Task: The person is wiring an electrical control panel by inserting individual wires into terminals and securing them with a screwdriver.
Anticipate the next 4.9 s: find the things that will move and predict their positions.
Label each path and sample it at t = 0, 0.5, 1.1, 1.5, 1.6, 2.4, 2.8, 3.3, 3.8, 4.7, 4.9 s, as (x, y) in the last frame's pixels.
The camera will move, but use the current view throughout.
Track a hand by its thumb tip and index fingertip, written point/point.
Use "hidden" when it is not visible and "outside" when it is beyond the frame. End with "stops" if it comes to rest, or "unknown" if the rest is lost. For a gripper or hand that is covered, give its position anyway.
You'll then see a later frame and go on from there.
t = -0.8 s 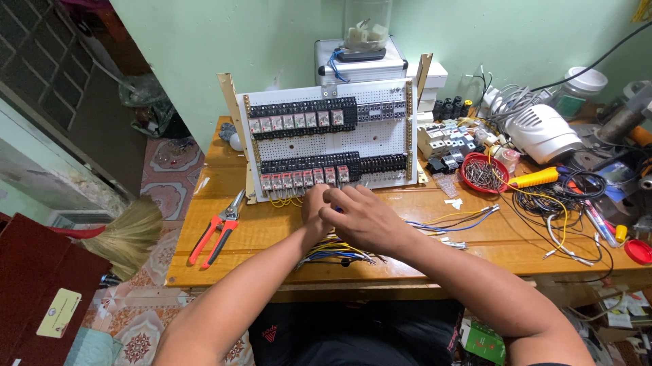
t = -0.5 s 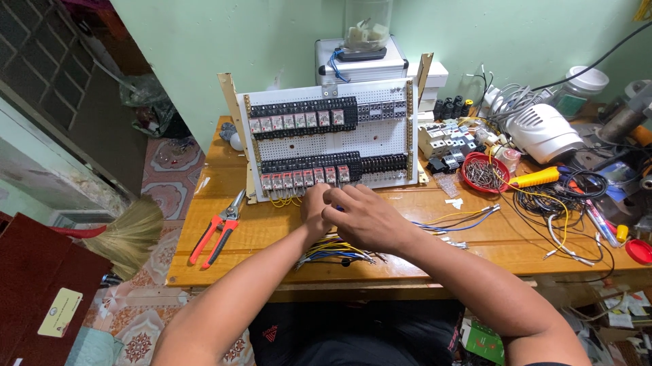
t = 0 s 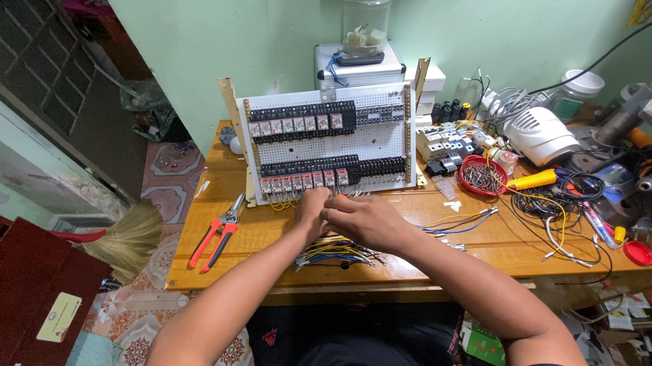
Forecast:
blue screwdriver with orange cap: (346, 212) (358, 214) (347, 215) (348, 215) (349, 216) (350, 215) (352, 214) (352, 214) (350, 214) (389, 273) (393, 273)
short black wire with white ends: hidden hidden (278, 227) (279, 227) (281, 228) (282, 228) (282, 227) (282, 227) (283, 227) (364, 267) (369, 266)
left hand: (331, 214)/(332, 214) (284, 196)/(283, 197) (268, 228)/(270, 231) (266, 230)/(268, 236) (267, 230)/(270, 237) (269, 230)/(271, 236) (269, 230)/(270, 235) (268, 229)/(270, 236) (270, 230)/(271, 236) (356, 260)/(349, 264) (360, 259)/(354, 266)
right hand: (328, 224)/(329, 219) (350, 219)/(342, 207) (339, 228)/(348, 208) (348, 226)/(343, 215) (342, 234)/(349, 211) (343, 230)/(350, 210) (345, 226)/(351, 211) (350, 221)/(347, 214) (344, 224)/(342, 209) (363, 276)/(363, 262) (367, 274)/(368, 263)

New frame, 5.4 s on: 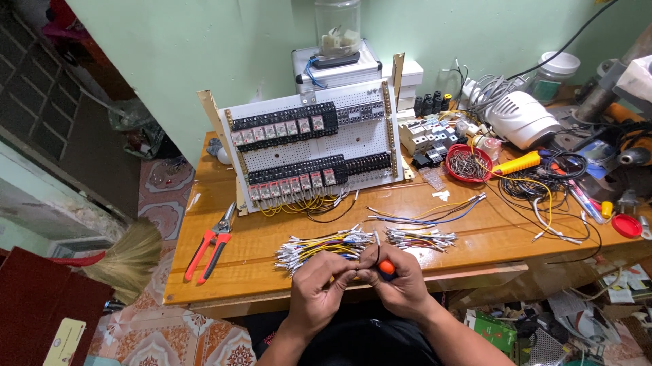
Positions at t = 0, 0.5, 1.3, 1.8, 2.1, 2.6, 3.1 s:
blue screwdriver with orange cap: (387, 269) (408, 270) (434, 277) (457, 265) (469, 252) (467, 240) (461, 241)
short black wire with white ends: (367, 267) (374, 272) (384, 273) (405, 260) (422, 241) (420, 232) (417, 231)
left hand: (355, 273)/(358, 264) (369, 279)/(368, 282) (370, 276)/(370, 280) (384, 263)/(382, 263) (401, 248)/(400, 246) (393, 232)/(397, 232) (388, 230)/(396, 233)
right hand: (362, 271)/(367, 269) (377, 267)/(381, 267) (400, 271)/(401, 270) (427, 266)/(428, 258) (445, 245)/(444, 241) (449, 235)/(444, 230) (445, 238)/(438, 229)

